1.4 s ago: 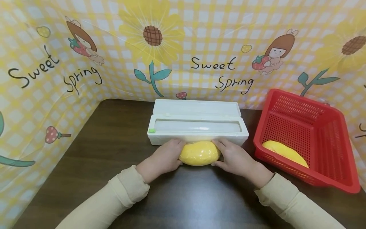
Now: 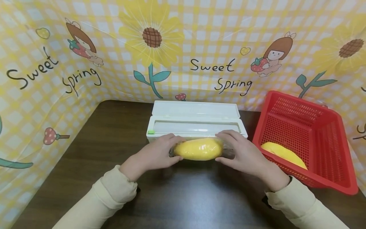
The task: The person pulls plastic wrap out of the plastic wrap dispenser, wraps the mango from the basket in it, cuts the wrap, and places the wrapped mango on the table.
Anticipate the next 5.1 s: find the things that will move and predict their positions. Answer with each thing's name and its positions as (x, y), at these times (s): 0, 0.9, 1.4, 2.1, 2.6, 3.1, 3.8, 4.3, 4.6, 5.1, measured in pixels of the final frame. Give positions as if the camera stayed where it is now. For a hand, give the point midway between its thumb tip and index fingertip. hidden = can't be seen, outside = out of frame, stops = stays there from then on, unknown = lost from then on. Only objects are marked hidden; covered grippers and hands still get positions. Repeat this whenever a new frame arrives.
yellow mango: (198, 149) (199, 143) (199, 140) (199, 139) (200, 140) (200, 141) (200, 144) (200, 145) stops
clear plastic wrap sheet: (198, 146) (199, 140) (199, 136) (199, 136) (200, 137) (200, 138) (200, 141) (200, 142) stops
left hand: (178, 150) (183, 147) (181, 139) (176, 137) (176, 139) (176, 143) (176, 145) (176, 147) stops
right hand: (208, 148) (203, 144) (204, 142) (205, 142) (205, 142) (205, 144) (205, 145) (205, 147) stops

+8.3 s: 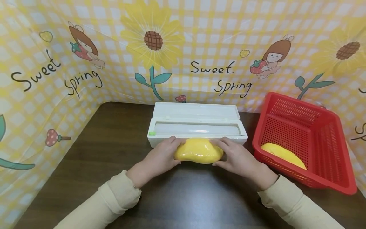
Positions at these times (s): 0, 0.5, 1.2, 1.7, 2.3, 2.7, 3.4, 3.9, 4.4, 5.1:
left hand: (177, 151) (177, 152) (177, 155) stops

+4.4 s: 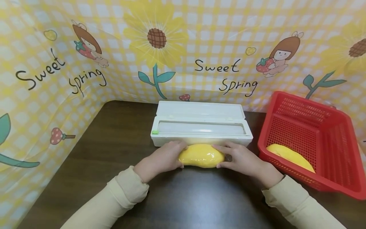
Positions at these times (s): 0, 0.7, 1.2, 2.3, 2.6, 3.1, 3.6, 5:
yellow mango: (201, 156) (200, 157) (200, 160) (187, 166) stops
green slide cutter: (155, 132) (155, 132) (155, 132) (155, 132) (153, 132) (155, 133) (161, 133) (201, 134)
left hand: (179, 157) (179, 157) (180, 156) (154, 134) (154, 137) (152, 137) (154, 137) (154, 133)
right hand: (208, 156) (208, 157) (206, 158) (154, 132) (151, 135) (155, 134) (160, 131) (200, 133)

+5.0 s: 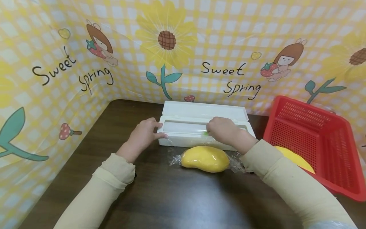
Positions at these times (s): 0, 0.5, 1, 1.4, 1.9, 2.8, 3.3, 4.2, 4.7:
yellow mango: (205, 159) (205, 159) (205, 159) (205, 159) (205, 159) (205, 159) (205, 159) (205, 159) (216, 158)
green slide cutter: (206, 134) (225, 134) (249, 135) (250, 136) hidden hidden (252, 136) stops
left hand: (160, 132) (160, 131) (160, 130) (160, 131) (160, 131) (162, 142) (164, 152) (171, 164) (177, 166)
right hand: (205, 133) (225, 133) (245, 136) (248, 138) (231, 139) (230, 145) (229, 151) (227, 153) (222, 158)

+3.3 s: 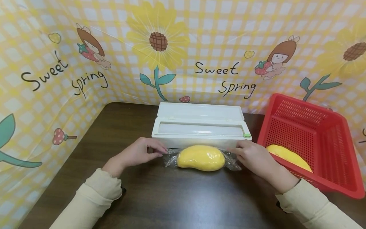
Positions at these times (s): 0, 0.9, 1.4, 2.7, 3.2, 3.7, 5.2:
yellow mango: (201, 158) (201, 158) (202, 160) (203, 157) (207, 152) (205, 157) (209, 167)
clear plastic wrap sheet: (201, 155) (202, 158) (202, 158) (203, 156) (207, 151) (206, 156) (209, 165)
left hand: (159, 154) (166, 166) (172, 168) (175, 155) (180, 152) (185, 148) (191, 151)
right hand: (225, 151) (223, 154) (218, 158) (217, 150) (216, 145) (214, 148) (214, 156)

